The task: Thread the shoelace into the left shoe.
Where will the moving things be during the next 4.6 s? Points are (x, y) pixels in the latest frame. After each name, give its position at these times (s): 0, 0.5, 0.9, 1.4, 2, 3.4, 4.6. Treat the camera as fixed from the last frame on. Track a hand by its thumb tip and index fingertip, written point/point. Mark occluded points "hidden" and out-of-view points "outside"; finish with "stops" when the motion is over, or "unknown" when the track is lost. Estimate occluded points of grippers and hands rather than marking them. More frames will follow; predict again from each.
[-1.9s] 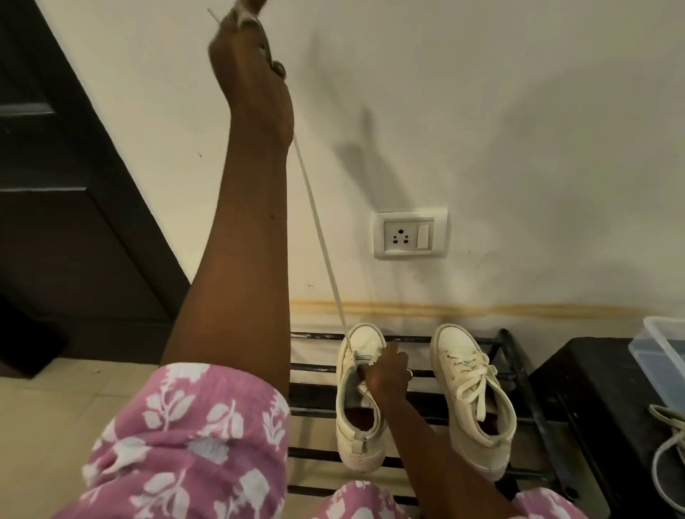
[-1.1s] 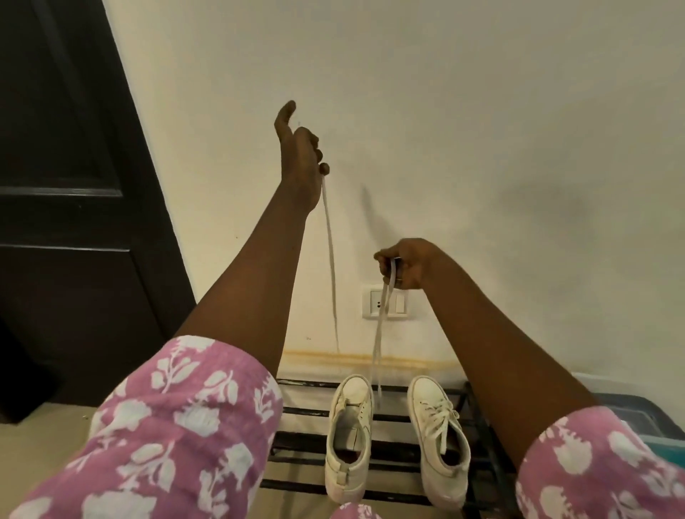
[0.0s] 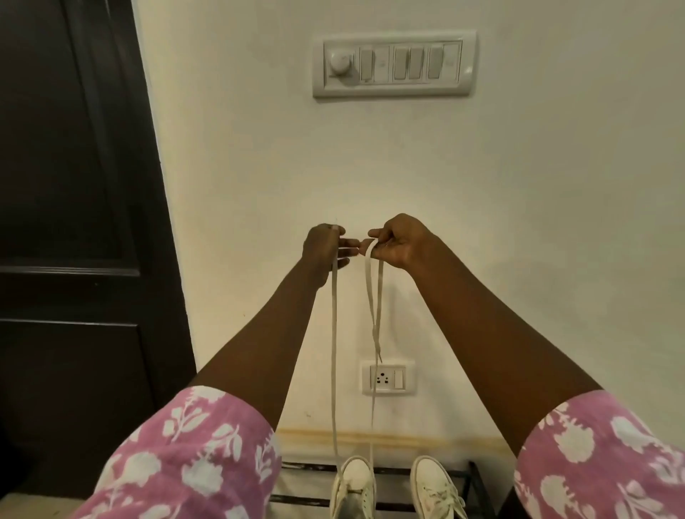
white shoelace: (353, 342) (346, 363) (341, 380) (345, 399) (369, 401) (356, 424) (359, 404)
left hand: (334, 232)/(346, 233) (355, 260)/(363, 263) (354, 298)/(365, 302) (349, 322)/(363, 322) (365, 339)/(367, 336) (361, 384)/(365, 389) (323, 475)/(321, 475)
right hand: (385, 244)/(368, 234) (382, 294)/(387, 288) (394, 336)/(394, 325) (358, 339)/(352, 337) (369, 339)/(371, 334) (361, 384)/(361, 376) (366, 342)/(363, 339)

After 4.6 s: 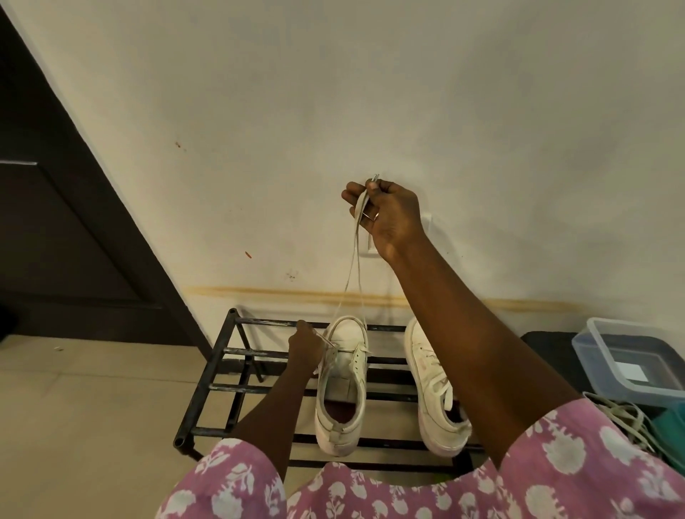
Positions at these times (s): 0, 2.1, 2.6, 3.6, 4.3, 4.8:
white shoelace: (354, 268) (356, 222) (347, 250) (383, 95) (370, 71) (372, 66)
left hand: (310, 335)/(309, 334) (331, 353)/(327, 357) (327, 333)/(321, 338) (367, 109)/(390, 102) outside outside
right hand: (368, 188)/(364, 184) (382, 113)/(371, 109) (369, 158)/(358, 151) outside outside outside

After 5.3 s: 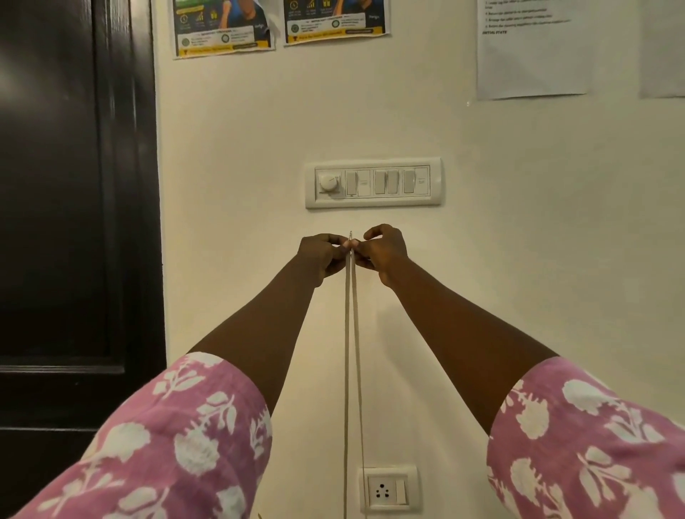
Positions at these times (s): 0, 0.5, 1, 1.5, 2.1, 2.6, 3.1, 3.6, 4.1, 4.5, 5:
white shoelace: (352, 385) (350, 391) (348, 413) (355, 490) outside outside outside outside outside stops
left hand: (346, 251)/(348, 244) (344, 255)/(348, 250) (348, 283)/(355, 271) (376, 389)/(376, 385) outside outside outside outside outside outside outside
right hand: (353, 244)/(365, 238) (348, 253)/(361, 245) (353, 273)/(361, 270) (365, 411)/(355, 406) (359, 489)/(355, 490) (334, 509)/(329, 510) (403, 496)/(394, 493) outside outside outside outside

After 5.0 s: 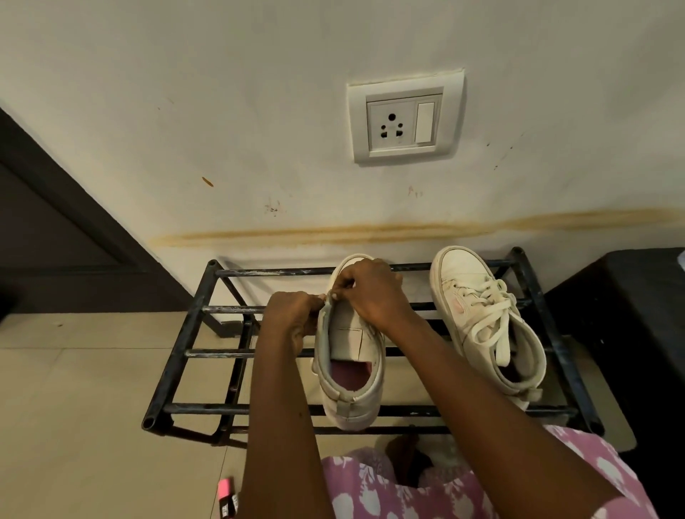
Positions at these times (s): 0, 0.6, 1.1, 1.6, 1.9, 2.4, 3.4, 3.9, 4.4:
white shoelace: (331, 296) (333, 298) (340, 296) (302, 306) (336, 294) (320, 300) (318, 291) (342, 294) (343, 292)
white sneaker, partly laced: (350, 345) (350, 346) (355, 344) (358, 344) (359, 343) (365, 339) stops
left hand: (321, 304)/(326, 305) (296, 289)/(312, 293) (327, 305)/(326, 305) (204, 330)/(186, 339) (323, 291)/(324, 283) (236, 328)/(230, 326) (248, 304)/(242, 292) (331, 286)/(332, 281) (324, 293)/(329, 296)
right hand: (335, 286)/(330, 288) (346, 323)/(379, 297) (380, 315)/(390, 293) (385, 313)/(398, 292) (385, 313)/(398, 292) (393, 312)/(409, 286) (391, 308)/(405, 291) (389, 309)/(406, 290) (386, 311)/(405, 283)

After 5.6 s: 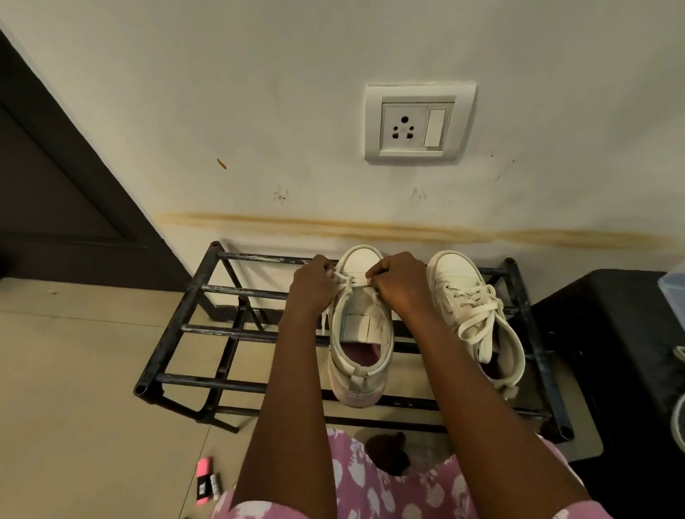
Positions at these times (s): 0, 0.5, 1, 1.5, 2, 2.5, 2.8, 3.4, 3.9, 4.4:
white shoelace: (345, 282) (334, 278) (348, 244) (372, 230) (390, 248) (366, 235) (361, 209) (342, 239) (366, 228) (347, 226)
left hand: (326, 273)/(330, 271) (322, 244)/(341, 244) (350, 269)/(346, 259) (335, 245)/(340, 244) (333, 262)/(336, 239) (353, 219)/(356, 215) (307, 213)/(310, 221) (223, 259)/(227, 267) (368, 230)/(373, 211) (306, 234)/(311, 223)
right hand: (381, 277)/(367, 276) (345, 272)/(341, 274) (359, 220)/(357, 227) (437, 193)/(424, 210) (443, 217)/(449, 215) (380, 207)/(383, 208) (423, 201)/(427, 202) (454, 216)/(466, 215) (369, 211)/(371, 213) (396, 213)/(399, 210)

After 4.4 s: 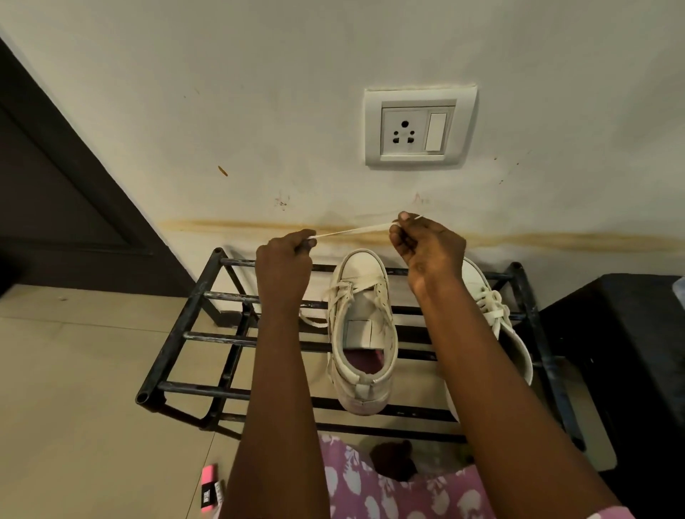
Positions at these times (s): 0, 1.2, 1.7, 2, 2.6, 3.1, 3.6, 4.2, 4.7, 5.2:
white shoelace: (348, 232) (362, 285) (376, 291) (377, 291) (377, 289) (380, 290) (379, 289) (375, 289) (387, 286) (391, 286)
white sneaker, partly laced: (362, 333) (362, 332) (366, 331) (366, 332) (367, 332) (367, 332) (368, 332) (367, 333) (376, 331) (378, 331)
left hand: (307, 240)/(312, 229) (368, 273)/(370, 269) (370, 297)/(364, 274) (372, 297)/(359, 269) (373, 292)/(359, 264) (376, 297)/(366, 273) (373, 292)/(360, 266) (366, 291)/(368, 281) (368, 282)/(370, 281) (377, 289)/(382, 287)
right hand: (398, 218)/(401, 216) (381, 292)/(383, 288) (396, 291)/(389, 293) (396, 293)/(389, 295) (394, 291)/(389, 293) (395, 293)/(389, 292) (393, 293)/(388, 292) (380, 290)/(382, 291) (402, 304)/(400, 303) (405, 304)/(396, 293)

